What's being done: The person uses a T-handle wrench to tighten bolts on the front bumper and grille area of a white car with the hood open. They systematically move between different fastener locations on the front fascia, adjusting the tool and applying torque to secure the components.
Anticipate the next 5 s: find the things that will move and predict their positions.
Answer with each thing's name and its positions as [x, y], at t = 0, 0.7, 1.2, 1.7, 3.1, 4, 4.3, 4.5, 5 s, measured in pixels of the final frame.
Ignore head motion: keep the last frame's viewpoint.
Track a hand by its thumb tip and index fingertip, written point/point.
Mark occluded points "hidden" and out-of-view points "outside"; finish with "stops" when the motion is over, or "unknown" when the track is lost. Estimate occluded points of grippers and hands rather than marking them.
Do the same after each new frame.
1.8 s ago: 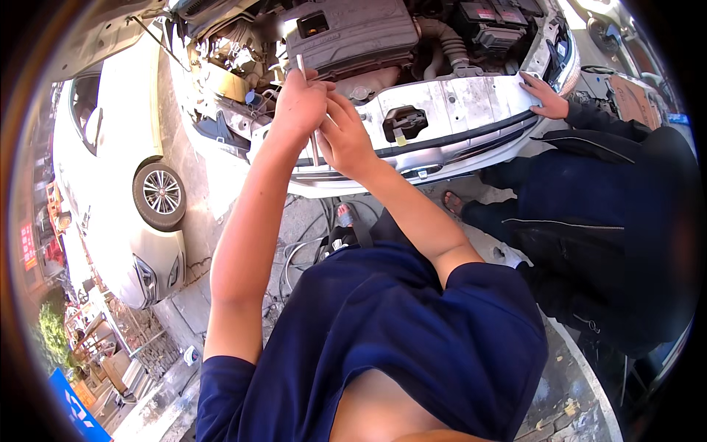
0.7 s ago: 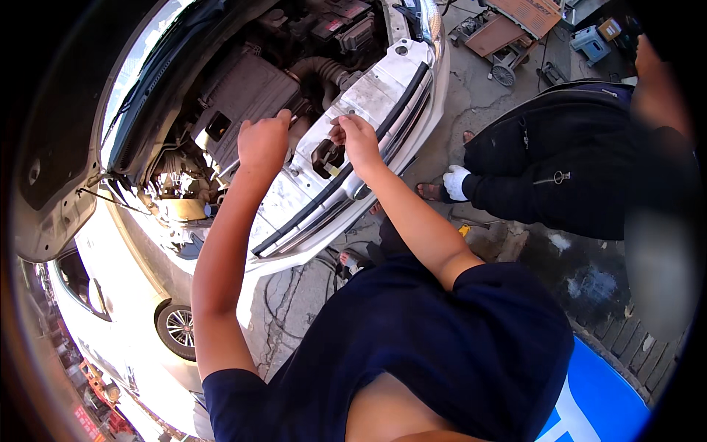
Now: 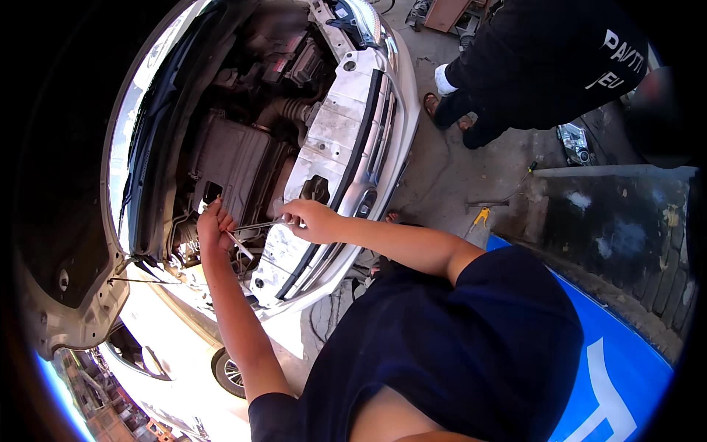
metal T-handle wrench: [245, 229] [259, 190] [244, 205] [231, 221] [271, 224] [249, 199] [244, 215] [249, 217] [253, 212]
left hand: [216, 201]/[221, 198] [243, 210]/[244, 197] [238, 177]/[236, 177] [221, 243]/[234, 234] [252, 189]/[255, 190] [225, 220]/[224, 212] [212, 222]/[211, 215] [220, 222]/[216, 219] [230, 189]/[233, 189]
right hand: [292, 229]/[279, 216] [246, 151]/[246, 163] [278, 152]/[279, 160] [215, 190]/[220, 197] [291, 202]/[280, 201] [259, 177]/[250, 174] [247, 200]/[244, 188] [250, 226]/[246, 214] [235, 227]/[230, 225]

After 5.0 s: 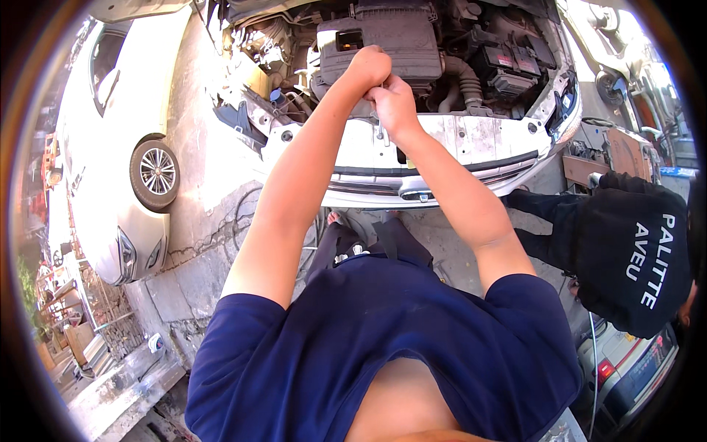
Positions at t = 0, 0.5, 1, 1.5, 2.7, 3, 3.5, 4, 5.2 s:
metal T-handle wrench: [381, 99] [400, 108] [366, 113] [330, 150] [342, 128] [345, 121] [350, 99] [387, 254] [319, 185]
left hand: [386, 63]/[382, 63] [427, 71]/[425, 68] [386, 69]/[381, 72] [292, 108]/[290, 128] [315, 87]/[312, 104] [332, 67]/[344, 85] [359, 59]/[365, 76] [391, 193]/[413, 195] [301, 146]/[310, 136]
right hand: [368, 90]/[365, 83] [394, 88]/[397, 79] [506, 49]/[506, 54] [535, 1]/outside outside [353, 77]/[353, 66] [337, 116]/[362, 86] [380, 259]/[383, 262] [311, 203]/[321, 195]

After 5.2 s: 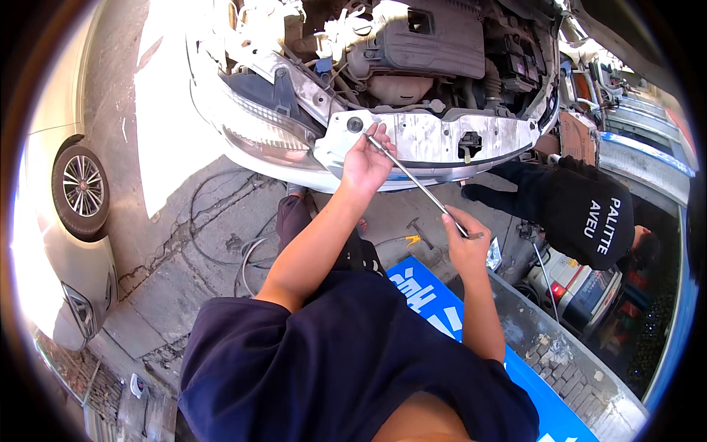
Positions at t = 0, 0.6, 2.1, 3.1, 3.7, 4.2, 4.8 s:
metal T-handle wrench: [425, 191] [418, 134] [423, 98] [426, 84] [408, 75] [410, 86] [411, 107]
left hand: [362, 136]/[376, 125] [347, 128]/[360, 117] [372, 106]/[367, 105] [375, 102]/[369, 101] [365, 101]/[365, 103] stops
right hand: [445, 217]/[449, 208] [433, 134]/[436, 127] [449, 81]/[427, 37] [450, 73]/[448, 45] [419, 60]/[401, 55] [406, 84]/[424, 81] [425, 112]/[410, 100]

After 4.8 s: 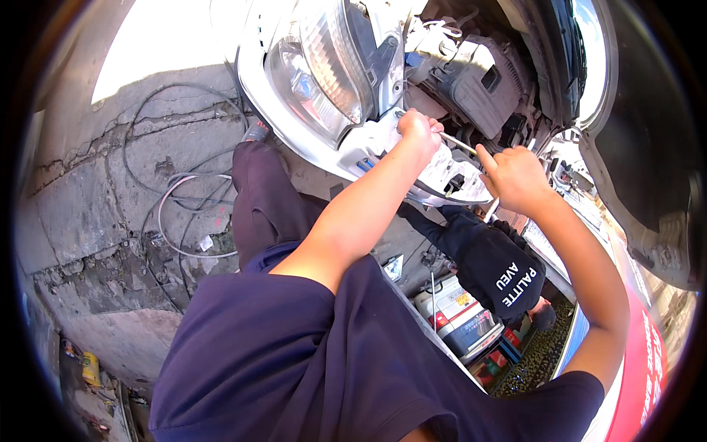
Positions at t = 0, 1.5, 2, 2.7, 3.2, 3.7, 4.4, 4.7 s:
metal T-handle wrench: [466, 148] [489, 143] [463, 109] [456, 141] [503, 120] [471, 102] [475, 116] [494, 94]
left hand: [413, 111]/[417, 115] [490, 139]/[499, 145] [500, 101]/[491, 99] [498, 142]/[489, 146] [511, 146]/[513, 141] [488, 134]/[493, 132] [478, 156]/[480, 153] [497, 67]/[503, 84]
right hand: [495, 171]/[486, 152] [515, 174]/[520, 165] [499, 181]/[493, 161] [457, 218]/[451, 214] [443, 228]/[437, 225] [444, 230]/[438, 227] [443, 227]/[436, 225] [438, 227]/[430, 224]

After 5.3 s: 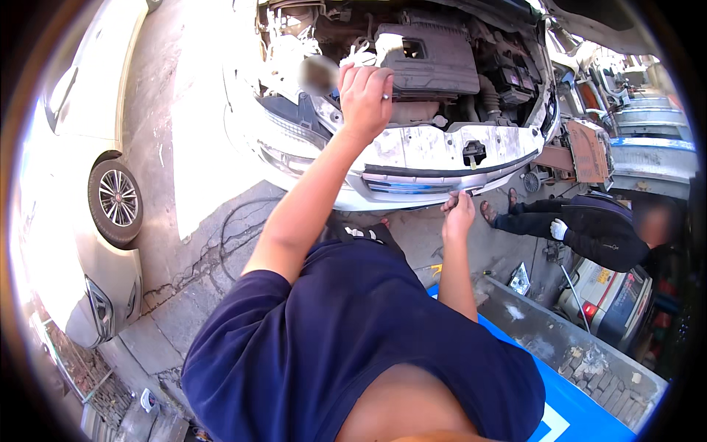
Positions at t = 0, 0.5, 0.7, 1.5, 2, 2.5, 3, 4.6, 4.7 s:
metal T-handle wrench: [362, 94] [370, 84] [382, 65] [363, 66] [387, 123] [430, 119] [394, 90] [369, 82] [380, 87]
left hand: [385, 77]/[388, 73] [404, 99]/[404, 96] [402, 61]/[398, 58] [390, 70]/[386, 63] [429, 105]/[421, 113] [427, 162]/[431, 159] [390, 57]/[398, 66] [366, 88]/[376, 102] [368, 92]/[378, 106]
right hand: [464, 190]/[453, 193] [465, 186]/[454, 191] [454, 187]/[444, 193] [454, 149]/[445, 152] [424, 128]/[414, 131] [418, 76]/[422, 69] [405, 101]/[427, 87] [371, 85]/[371, 61] [367, 77]/[374, 50]

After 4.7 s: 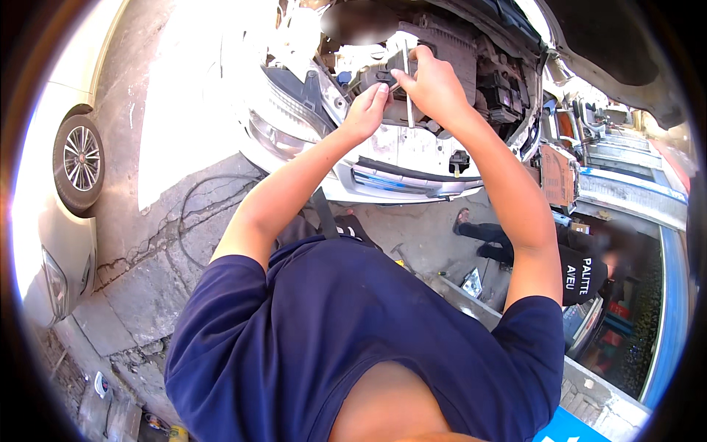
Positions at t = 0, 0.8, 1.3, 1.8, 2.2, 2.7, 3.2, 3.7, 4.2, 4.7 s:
metal T-handle wrench: [400, 85] [414, 103] [413, 97] [392, 84] [384, 102] [387, 107] [436, 308] [419, 316] [350, 325] hidden
left hand: [384, 86]/[389, 102] [415, 112]/[403, 111] [418, 111]/[407, 104] [388, 69]/[393, 72] [383, 45]/[390, 42] [423, 54]/[423, 51] [220, 213]/[222, 216] [304, 177]/[297, 171] [255, 267]/[252, 262] [210, 290]/[208, 287]
right hand: [395, 73]/[408, 49] [427, 103]/[438, 96] [419, 101]/[443, 101] [390, 92]/[388, 93] [380, 83]/[380, 96] [393, 83]/[382, 81] [461, 308]/[454, 318] [436, 309]/[427, 316] [362, 307]/[357, 308] [392, 283]/[383, 284]

